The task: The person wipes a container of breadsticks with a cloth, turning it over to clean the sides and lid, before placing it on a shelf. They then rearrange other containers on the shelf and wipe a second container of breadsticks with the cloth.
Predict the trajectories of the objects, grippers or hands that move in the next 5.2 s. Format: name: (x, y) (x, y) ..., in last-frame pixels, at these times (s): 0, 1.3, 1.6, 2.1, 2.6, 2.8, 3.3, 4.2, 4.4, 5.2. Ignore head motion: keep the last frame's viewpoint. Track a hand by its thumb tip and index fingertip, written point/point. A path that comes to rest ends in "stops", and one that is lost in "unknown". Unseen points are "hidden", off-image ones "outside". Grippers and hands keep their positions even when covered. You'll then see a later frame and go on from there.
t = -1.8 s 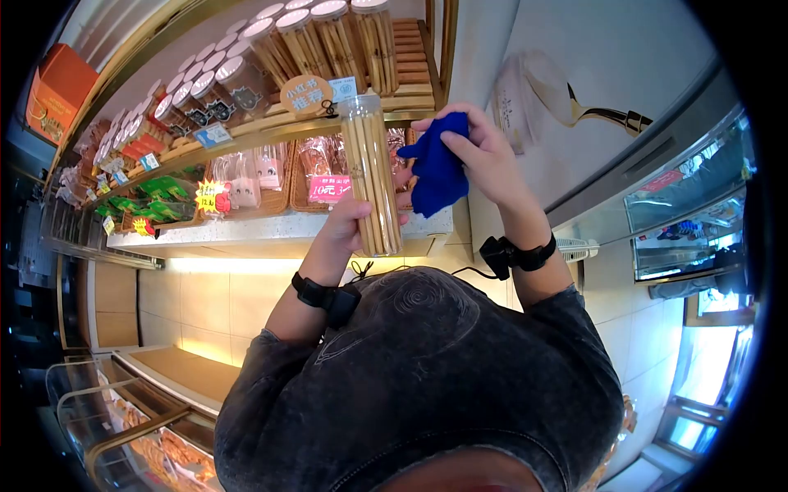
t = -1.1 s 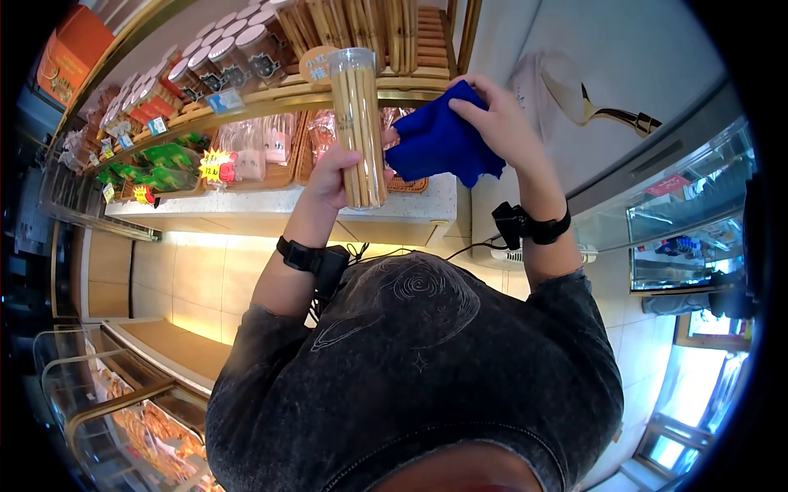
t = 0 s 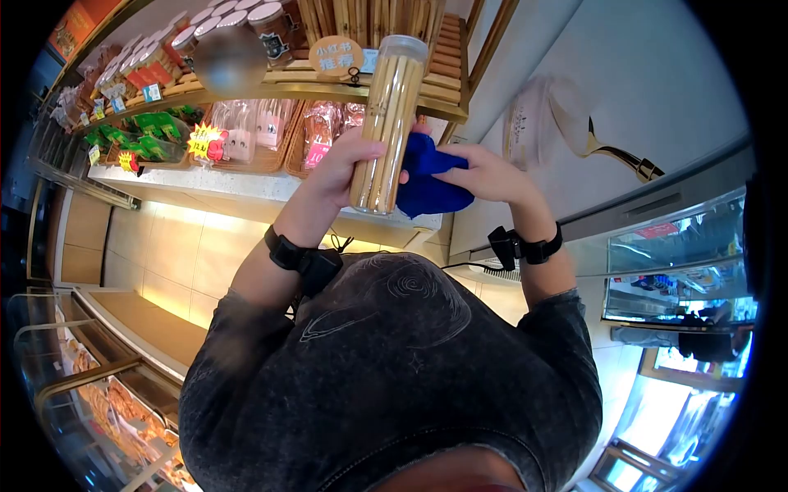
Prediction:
clear breadstick container with lid: (388, 127) (323, 155) (301, 145) (276, 121) (293, 177) (278, 175) (315, 227) (268, 221) (260, 234) (297, 204)
blue cloth: (430, 178) (355, 145) (346, 143) (362, 131) (367, 173) (366, 151) (359, 162) (278, 195) (256, 219) (330, 133)
left hand: (381, 140)/(413, 119) (308, 174)/(341, 154) (284, 163)/(320, 133) (272, 169)/(285, 119) (280, 230)/(311, 171) (270, 218)/(298, 162) (291, 260)/(323, 199) (259, 260)/(298, 209) (253, 266)/(295, 223) (271, 249)/(310, 190)
right hand: (443, 176)/(428, 155) (371, 118)/(388, 112) (352, 113)/(367, 106) (379, 120)/(376, 130) (337, 151)/(333, 138) (370, 129)/(360, 113) (345, 157)/(310, 144) (284, 205)/(250, 145) (269, 222)/(236, 171) (356, 102)/(307, 102)

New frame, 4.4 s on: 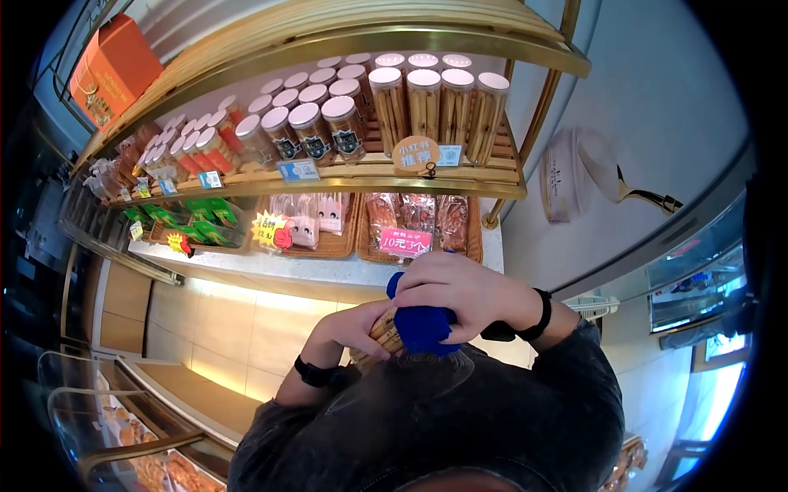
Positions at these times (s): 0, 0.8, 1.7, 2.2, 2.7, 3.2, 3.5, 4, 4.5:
clear breadstick container with lid: (388, 328) (424, 301) (549, 285) (541, 275) (526, 275) (523, 278) (525, 278) (527, 281) (517, 257)
blue cloth: (422, 325) (461, 244) (580, 260) (574, 254) (562, 256) (557, 261) (558, 261) (562, 264) (556, 235)
left hand: (387, 356)/(419, 315) (407, 341)/(430, 287) (454, 125)/(441, 104) (438, 96)/(428, 67) (432, 96)/(435, 69) (446, 96)/(451, 62) (455, 102)/(468, 73) (461, 101)/(470, 69) (502, 295)/(505, 249)
right hand: (428, 324)/(399, 287) (480, 218)/(434, 217) (581, 269)/(564, 233) (577, 258)/(562, 228) (562, 259)/(554, 229) (561, 261)/(554, 230) (562, 260)/(552, 231) (566, 265)/(557, 234) (562, 233)/(550, 209)

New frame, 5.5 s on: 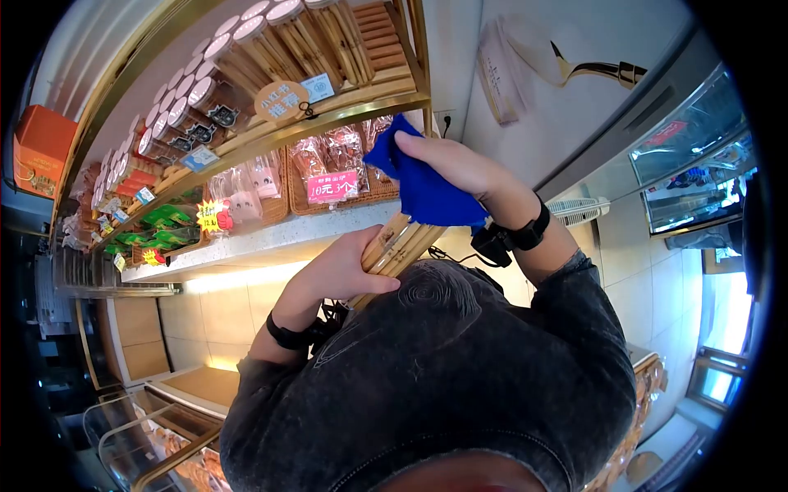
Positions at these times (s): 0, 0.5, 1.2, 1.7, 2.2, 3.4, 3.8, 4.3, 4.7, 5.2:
clear breadstick container with lid: (398, 247) (403, 231) (410, 247) (407, 227) (420, 219) (275, 289) (240, 311) (225, 331) (224, 325) (238, 332)
blue cloth: (427, 184) (455, 154) (453, 189) (449, 196) (464, 190) (283, 263) (241, 288) (198, 322) (209, 284) (207, 324)
left hand: (396, 279)/(396, 232) (388, 283)/(409, 244) (403, 294)/(420, 257) (412, 267)/(389, 222) (424, 255)/(415, 212) (268, 319)/(270, 272) (236, 338)/(241, 302) (222, 353)/(230, 323) (222, 349)/(229, 317) (230, 354)/(246, 322)
right hand: (396, 125)/(389, 166) (522, 145)/(406, 137) (461, 223)/(443, 164) (439, 172)/(439, 156) (458, 169)/(452, 153) (259, 231)/(276, 238) (214, 252)/(237, 267) (181, 307)/(205, 305) (187, 250)/(191, 256) (216, 339)/(201, 316)

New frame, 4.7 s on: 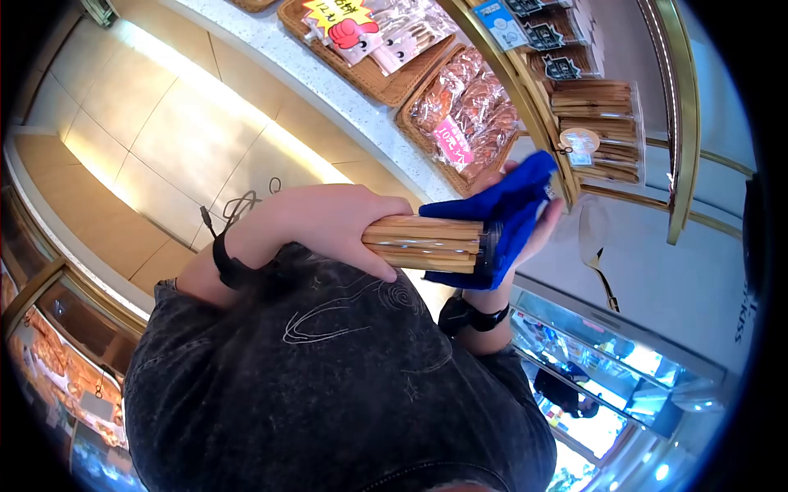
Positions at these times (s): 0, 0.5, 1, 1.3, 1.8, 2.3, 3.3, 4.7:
clear breadstick container with lid: (416, 244) (429, 268) (504, 229) (524, 197) (444, 203) (410, 198) (436, 220) (507, 238)
blue cloth: (506, 216) (501, 277) (518, 239) (512, 232) (453, 226) (451, 233) (457, 246) (545, 252)
left hand: (388, 278)/(403, 223) (409, 298)/(426, 254) (487, 263)/(481, 221) (503, 201)/(498, 193) (461, 217)/(485, 159) (402, 146)/(413, 118) (458, 181)/(458, 143) (519, 220)/(515, 215)
right hand: (566, 195)/(516, 156) (485, 299)/(506, 264) (571, 251)/(547, 200) (496, 223)/(527, 185) (421, 245)/(465, 169) (426, 271)/(450, 203) (451, 259)/(451, 199) (544, 237)/(548, 237)

